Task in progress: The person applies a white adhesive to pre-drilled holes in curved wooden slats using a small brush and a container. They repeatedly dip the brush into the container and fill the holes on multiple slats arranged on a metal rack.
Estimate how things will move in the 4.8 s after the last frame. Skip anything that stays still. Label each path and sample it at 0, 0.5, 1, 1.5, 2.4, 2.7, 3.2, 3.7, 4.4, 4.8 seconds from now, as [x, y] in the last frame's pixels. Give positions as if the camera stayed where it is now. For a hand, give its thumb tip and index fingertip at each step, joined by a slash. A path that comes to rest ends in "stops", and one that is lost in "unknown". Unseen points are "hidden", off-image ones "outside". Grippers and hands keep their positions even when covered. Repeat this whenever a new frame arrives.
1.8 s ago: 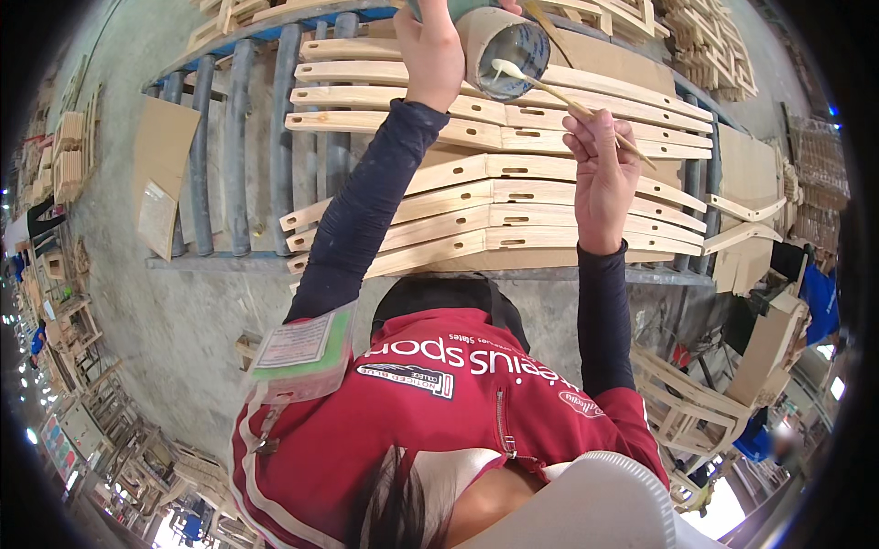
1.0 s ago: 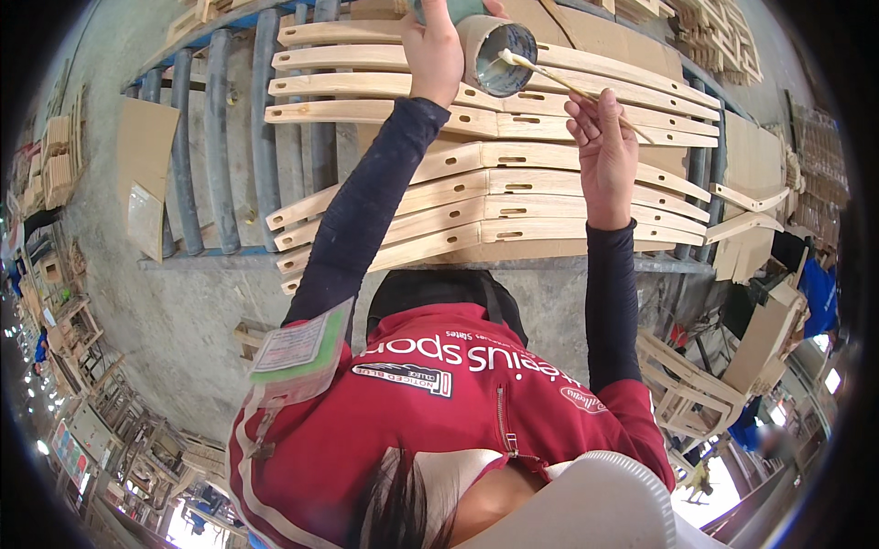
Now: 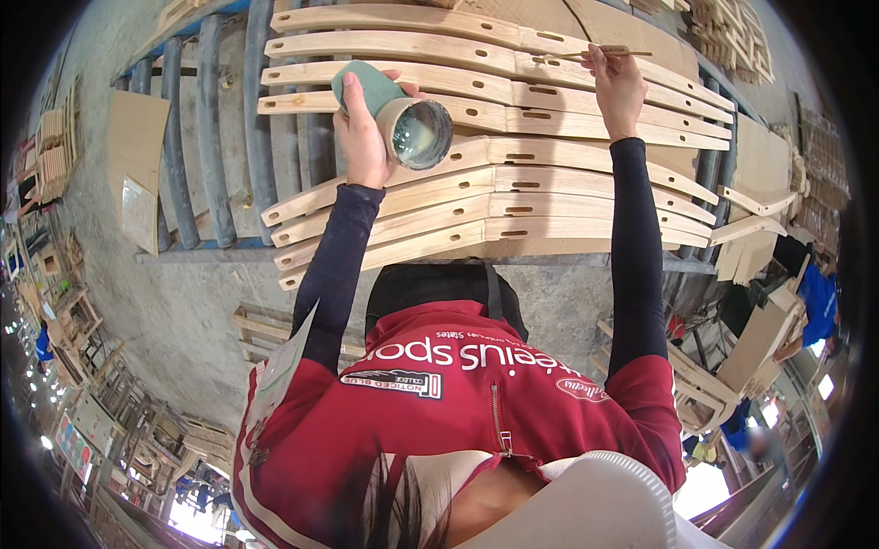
round glue container with green pad: [407, 126] [391, 138] [389, 139] [377, 143] [444, 64] [469, 64] [623, 107] [731, 66] outside [508, 25]
thin wooden glue brush: [591, 55] [569, 44] [573, 34] [579, 39] [594, 149] [637, 177] [649, 233] [666, 233] [636, 93] [598, 72]
left hand: [345, 76]/[396, 75] [329, 94]/[377, 89] [325, 97]/[373, 90] [310, 104]/[362, 93] outside unknown
right hand: [589, 48]/[593, 53] [563, 39]/[570, 42] [556, 35]/[566, 37] [563, 36]/[576, 41] [583, 150]/[601, 143] [628, 185]/[645, 183] [632, 229]/[653, 239] [654, 235]/[671, 244] [665, 127]/[662, 116] [635, 85]/[619, 78]

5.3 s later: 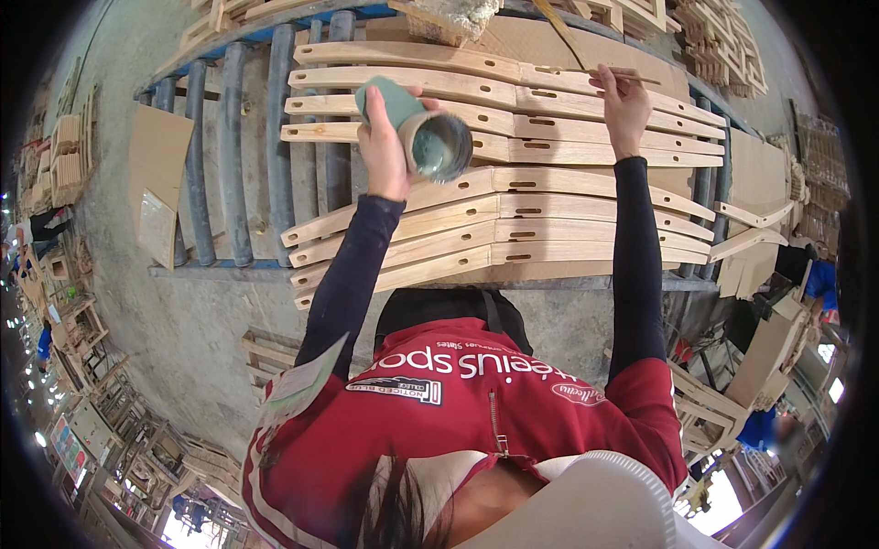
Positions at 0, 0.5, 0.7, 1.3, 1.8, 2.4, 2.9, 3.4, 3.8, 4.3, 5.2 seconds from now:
round glue container with green pad: [426, 139] [400, 199] [403, 197] [389, 198] [360, 208] [293, 180] [226, 293] [165, 393] [165, 430] [200, 423] [402, 232]
thin wooden glue brush: [599, 74] [586, 67] [578, 60] [574, 54] [572, 52] [600, 148] [398, 363] [353, 418] [363, 447] [378, 416] [477, 266]
left hand: [368, 89]/[416, 91] [350, 153]/[390, 155] [352, 151]/[393, 153] [334, 155]/[378, 154] [302, 171]/[346, 164] [210, 146]/[274, 118] [81, 264]/[163, 176] [40, 380]/[60, 346] unknown
right hand: [602, 67]/[603, 73] [583, 58]/[590, 66] [572, 53]/[580, 60] [562, 45]/[576, 51] [562, 48]/[572, 53] [597, 136]/[593, 128] [385, 356]/[399, 357] [347, 415]/[356, 418] [360, 449]/[374, 450] [377, 421]/[390, 418] [508, 284]/[503, 273]

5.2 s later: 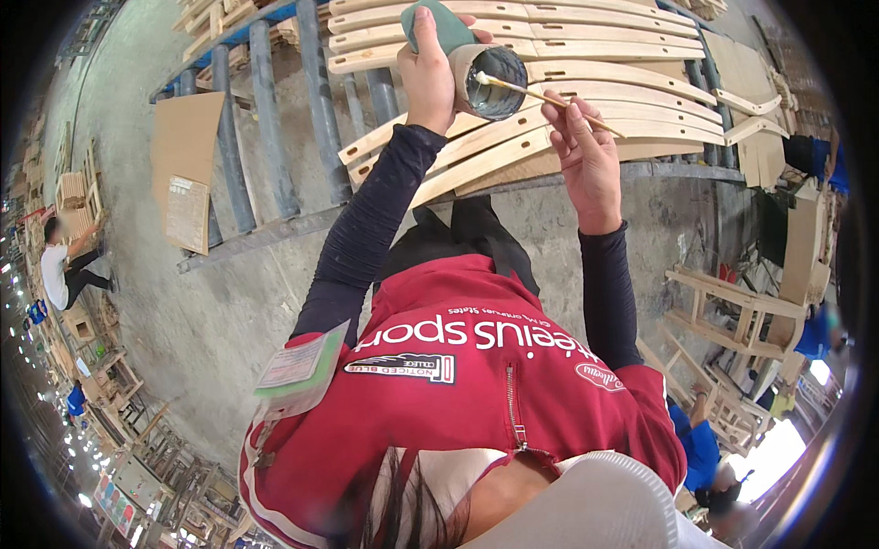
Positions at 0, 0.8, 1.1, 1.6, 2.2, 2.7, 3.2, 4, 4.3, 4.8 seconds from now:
round glue container with green pad: [479, 73] [410, 154] [411, 161] [406, 164] [395, 152] [448, 102] [477, 73] [485, 64] [490, 75] [434, 117]
thin wooden glue brush: [549, 100] [572, 146] [571, 142] [553, 136] [557, 135] [557, 132] [571, 128] [569, 104] [563, 105] [573, 113]
left hand: [414, 12]/[467, 21] [358, 110]/[398, 115] [358, 118]/[399, 120] [351, 125]/[392, 125] [337, 115]/[377, 112] [392, 27]/[437, 39] outside outside [438, 3]/[483, 20] [384, 63]/[425, 71]
right hand: [581, 106]/[572, 102] [573, 139]/[572, 141] [572, 135]/[570, 138] [546, 136]/[552, 135] [553, 133]/[555, 132] [546, 129]/[553, 125] [573, 131]/[579, 126] [597, 113]/[589, 110] [590, 108]/[578, 108] [575, 107]/[574, 109]

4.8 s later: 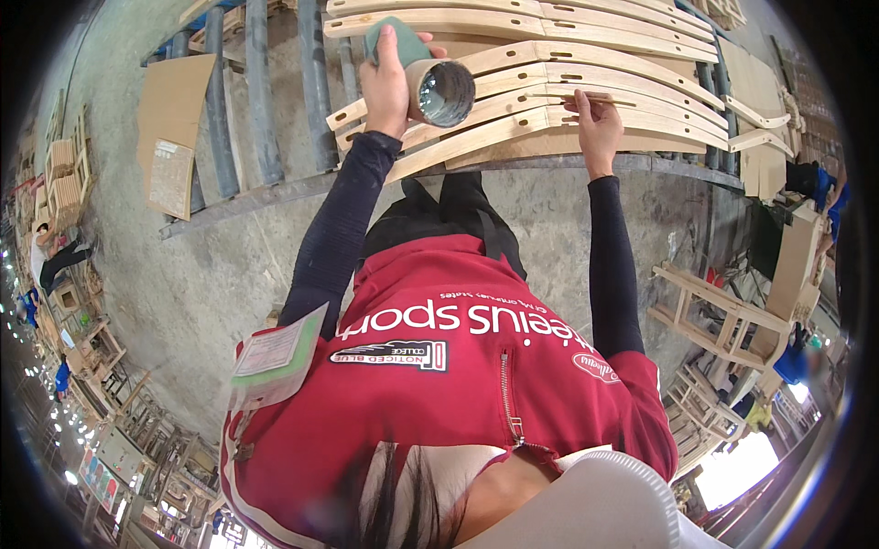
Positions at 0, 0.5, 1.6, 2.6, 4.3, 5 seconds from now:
round glue container with green pad: [431, 86] [403, 114] [388, 116] outside outside outside
thin wooden glue brush: [577, 97] [572, 99] [552, 87] [580, 90] [604, 65] [580, 36]
left hand: [383, 27]/[426, 39] [352, 63]/[395, 69] [334, 70]/[376, 72] outside unknown
right hand: [580, 92]/[579, 94] [571, 94]/[568, 97] [544, 89]/[548, 89] [566, 87]/[579, 86] [598, 65]/[600, 49] [606, 61]/[599, 46]

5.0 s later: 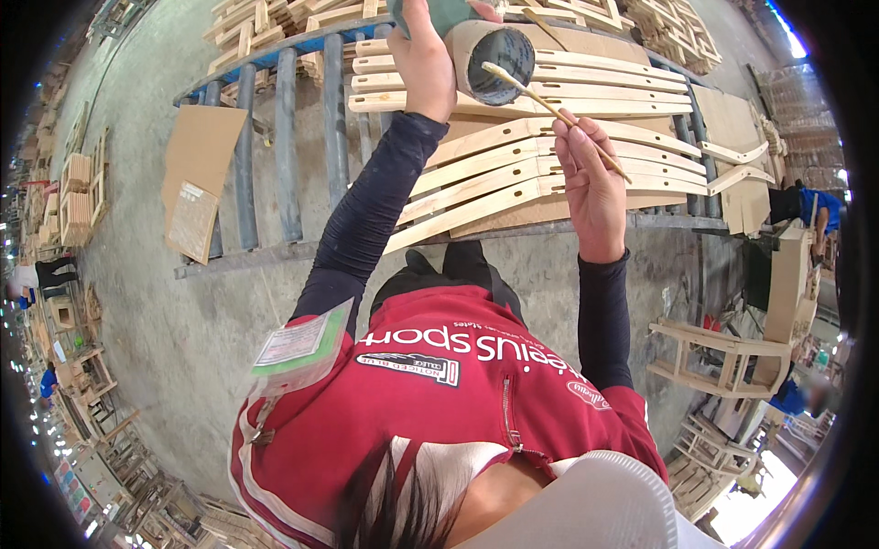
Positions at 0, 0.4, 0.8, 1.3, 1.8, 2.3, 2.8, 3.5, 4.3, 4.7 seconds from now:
round glue container with green pad: [485, 55] [481, 104] [414, 174] [404, 193] [399, 194] [380, 191] [410, 101] [440, 20] outside outside
thin wooden glue brush: [560, 115] [563, 129] [562, 157] [555, 152] [541, 146] [541, 142] [581, 121] [567, 100] [580, 82] [613, 68]
left hand: outside [424, 52]/[465, 61] [367, 132]/[401, 139] [356, 153]/[392, 157] [350, 156]/[385, 157] [328, 158]/[365, 156] [366, 38]/[410, 49] outside unknown
right hand: [581, 134]/[576, 122] [585, 132]/[578, 138] [563, 148]/[565, 154] [557, 142]/[560, 150] [533, 142]/[541, 145] [532, 139]/[540, 141] [564, 114]/[566, 110] [552, 95]/[562, 91] [568, 86]/[579, 82] [601, 78]/[614, 77]

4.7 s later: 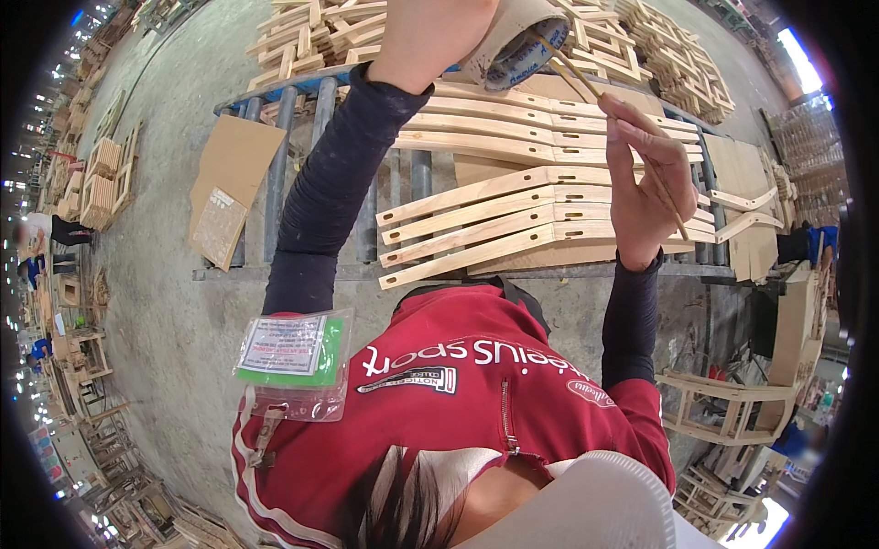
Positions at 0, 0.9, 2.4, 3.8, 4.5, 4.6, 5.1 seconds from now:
round glue container with green pad: [516, 36] [530, 32] [423, 212] [409, 231] [461, 211] stops
thin wooden glue brush: [621, 121] [605, 136] [568, 186] [547, 174] [544, 175] [545, 175] [551, 184]
left hand: outside outside [391, 167]/[412, 178] [375, 187]/[400, 199] [444, 174]/[465, 189] stops
right hand: [611, 130]/[621, 129] [602, 141]/[607, 142] [570, 177]/[572, 184] [542, 170]/[550, 169] [537, 171]/[548, 176] [540, 171]/[551, 176] [541, 180]/[553, 188]

